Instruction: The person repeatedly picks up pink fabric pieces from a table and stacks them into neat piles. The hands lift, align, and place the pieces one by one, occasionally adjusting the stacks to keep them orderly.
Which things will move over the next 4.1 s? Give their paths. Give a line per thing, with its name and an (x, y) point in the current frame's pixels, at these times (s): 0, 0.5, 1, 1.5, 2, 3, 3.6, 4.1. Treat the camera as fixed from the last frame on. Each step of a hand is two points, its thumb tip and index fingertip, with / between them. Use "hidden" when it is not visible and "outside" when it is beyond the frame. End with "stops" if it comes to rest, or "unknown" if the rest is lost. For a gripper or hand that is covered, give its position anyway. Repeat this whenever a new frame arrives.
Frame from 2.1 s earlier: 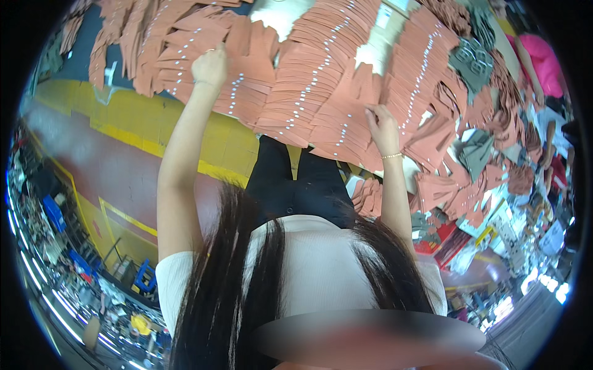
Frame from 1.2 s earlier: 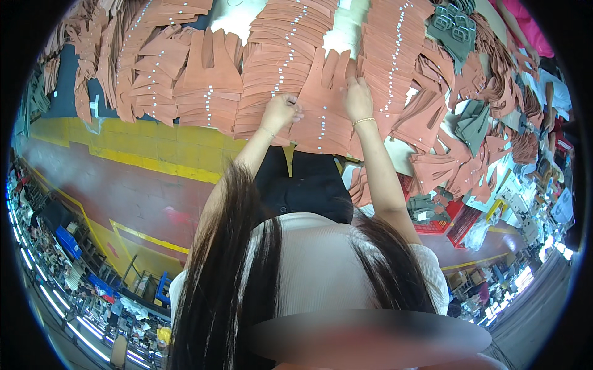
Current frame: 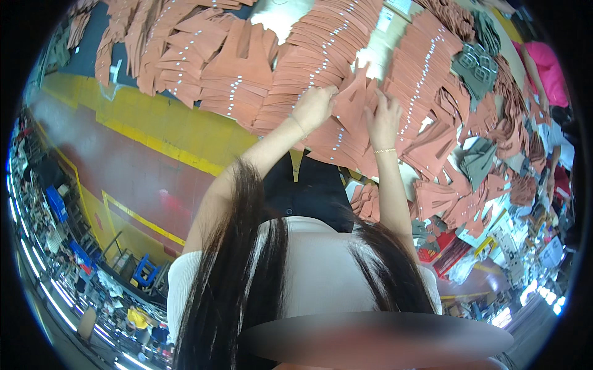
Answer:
pink fabric piece: (352, 104) (247, 56) (246, 56) (246, 56) (246, 56) hidden hidden hidden
pink fabric piece: hidden (345, 114) (345, 114) (345, 114) (348, 107) (254, 53) (252, 53) (249, 53)
left hand: (334, 102)/(334, 93) (228, 62)/(225, 53) (227, 60)/(219, 54) (296, 109)/(294, 104) (331, 117)/(326, 113) (239, 58)/(233, 53) (240, 53)/(231, 55) (233, 53)/(223, 43)
right hand: (368, 109)/(377, 90) (366, 116)/(371, 106) (361, 116)/(364, 108) (354, 129)/(355, 121) (354, 128)/(355, 120) (347, 120)/(346, 114) (346, 121)/(345, 115) (352, 121)/(351, 115)

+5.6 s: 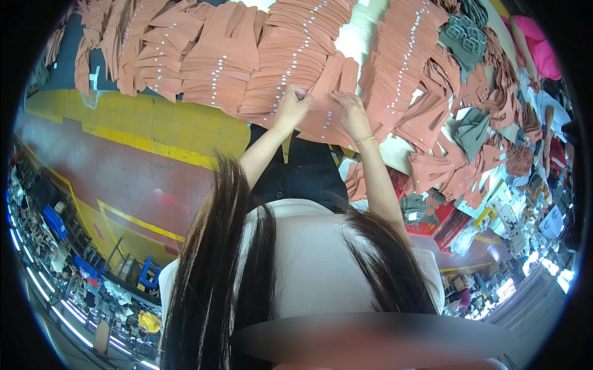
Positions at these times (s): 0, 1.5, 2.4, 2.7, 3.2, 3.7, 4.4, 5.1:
pink fabric piece: (331, 92) (236, 35) (230, 35) (230, 35) (230, 35) (230, 35) hidden hidden
pink fabric piece: hidden (328, 100) (328, 100) (328, 100) (328, 101) (339, 96) (233, 34) (230, 31)
left hand: (311, 96)/(303, 95) (218, 37)/(213, 25) (306, 118)/(300, 110) (310, 110)/(306, 112) (315, 108)/(311, 110) (327, 97)/(326, 87) (215, 38)/(211, 27) (205, 34)/(197, 21)
right hand: (347, 109)/(333, 94) (349, 98)/(344, 92) (338, 109)/(336, 100) (337, 107)/(335, 101) (335, 105)/(335, 102) (358, 90)/(357, 84) (345, 97)/(344, 93) (345, 106)/(344, 101)

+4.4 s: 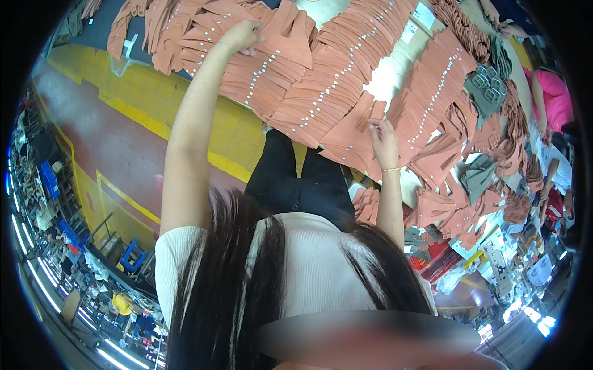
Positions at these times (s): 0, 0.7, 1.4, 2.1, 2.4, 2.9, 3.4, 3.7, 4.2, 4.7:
pink fabric piece: (358, 130) (358, 130) (358, 130) (361, 129) (372, 120) (287, 33) stops
left hand: (262, 39)/(260, 27) (254, 33)/(249, 18) (327, 143)/(322, 132) (350, 137)/(342, 127) (363, 128)/(363, 117) (272, 32)/(267, 20) (266, 30)/(262, 14) (294, 57)/(290, 47) (325, 150)/(329, 151) (351, 135)/(353, 133)
right hand: (372, 125)/(372, 121) (370, 133)/(369, 129) (355, 138)/(358, 130) (360, 139)/(364, 137) (374, 130)/(374, 130) (370, 126)/(371, 123) (365, 128)/(367, 125) (358, 142)/(359, 136) (354, 137)/(357, 135) (362, 137)/(364, 136)

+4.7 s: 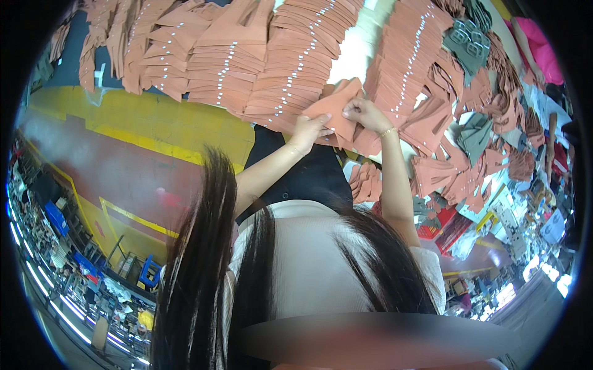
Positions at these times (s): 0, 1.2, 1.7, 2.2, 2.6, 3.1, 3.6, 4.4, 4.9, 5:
pink fabric piece: (335, 110) (241, 23) (237, 26) (237, 26) (237, 26) (237, 26) (237, 26) hidden hidden hidden
pink fabric piece: hidden (327, 119) (327, 119) (327, 119) (326, 128) (320, 128) (321, 132) (244, 15) (247, 12) (247, 12)
left hand: (329, 114)/(332, 112) (228, 30)/(215, 27) (223, 33)/(213, 54) (308, 140)/(306, 140) (303, 140)/(303, 139) (304, 140)/(305, 136) (311, 139)/(311, 137) (223, 25)/(218, 17) (215, 30)/(204, 16) (212, 27)/(193, 4)
right hand: (343, 114)/(345, 113) (346, 97)/(347, 95) (335, 119)/(336, 113) (328, 127)/(332, 123) (334, 131)/(337, 128) (324, 132)/(327, 129) (329, 129)/(330, 127) (357, 103)/(358, 100) (348, 90)/(348, 85) (332, 91)/(332, 79)

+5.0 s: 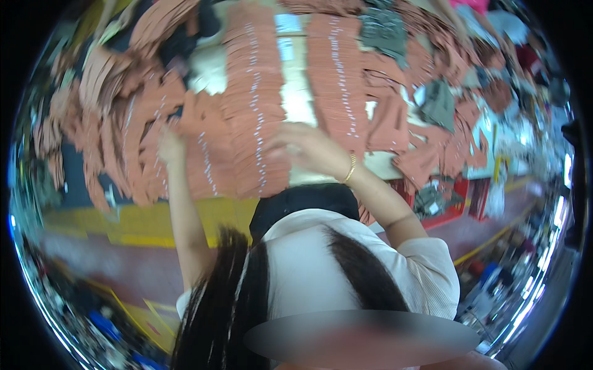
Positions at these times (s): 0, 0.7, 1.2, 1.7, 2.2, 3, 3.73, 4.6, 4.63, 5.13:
stack of pink fabric pieces: (387, 124) (387, 124) (379, 128) (386, 126) (385, 125) (393, 123) (383, 133) (344, 131) (344, 131) (364, 132)
left hand: (183, 135)/(160, 122) (344, 132)/(340, 121) (351, 158)/(348, 156) (340, 146)/(337, 145) (338, 149)/(337, 148) (333, 151)/(332, 152) (332, 136)/(336, 142) (317, 128)/(331, 124) (318, 130)/(329, 125) (314, 139)/(316, 132)
right hand: (277, 159)/(273, 149) (342, 229)/(340, 216) (389, 132)/(396, 131) (396, 124)/(398, 125) (395, 130)/(399, 130) (407, 123)/(396, 129) (397, 128)/(394, 125) (405, 122)/(388, 128) (402, 124)/(384, 129) (384, 133)/(375, 113)

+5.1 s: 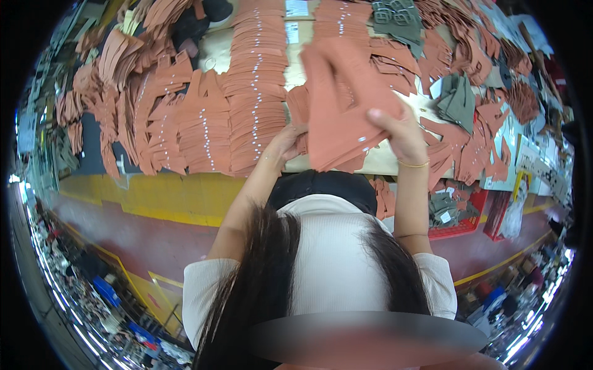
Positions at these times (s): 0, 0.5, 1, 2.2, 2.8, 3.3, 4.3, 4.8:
stack of pink fabric pieces: (347, 109) (353, 79) (351, 78) (351, 77) (351, 77) (351, 77) (351, 77) (352, 73)
stack of pink fabric pieces: (299, 113) (274, 124) (259, 110) stops
left hand: (308, 120)/(315, 115) (255, 132)/(259, 122) (245, 117)/(237, 113) (259, 122)/(244, 114) (260, 122)/(245, 113) (258, 123)/(243, 114) (256, 123)/(236, 118) (255, 122)/(239, 120)
right hand: (371, 111)/(367, 92) (365, 87)/(368, 85) (366, 94)/(380, 86) (281, 131)/(274, 128) (288, 131)/(273, 130) (284, 135)/(269, 129) (363, 91)/(377, 87) (368, 81)/(375, 80)

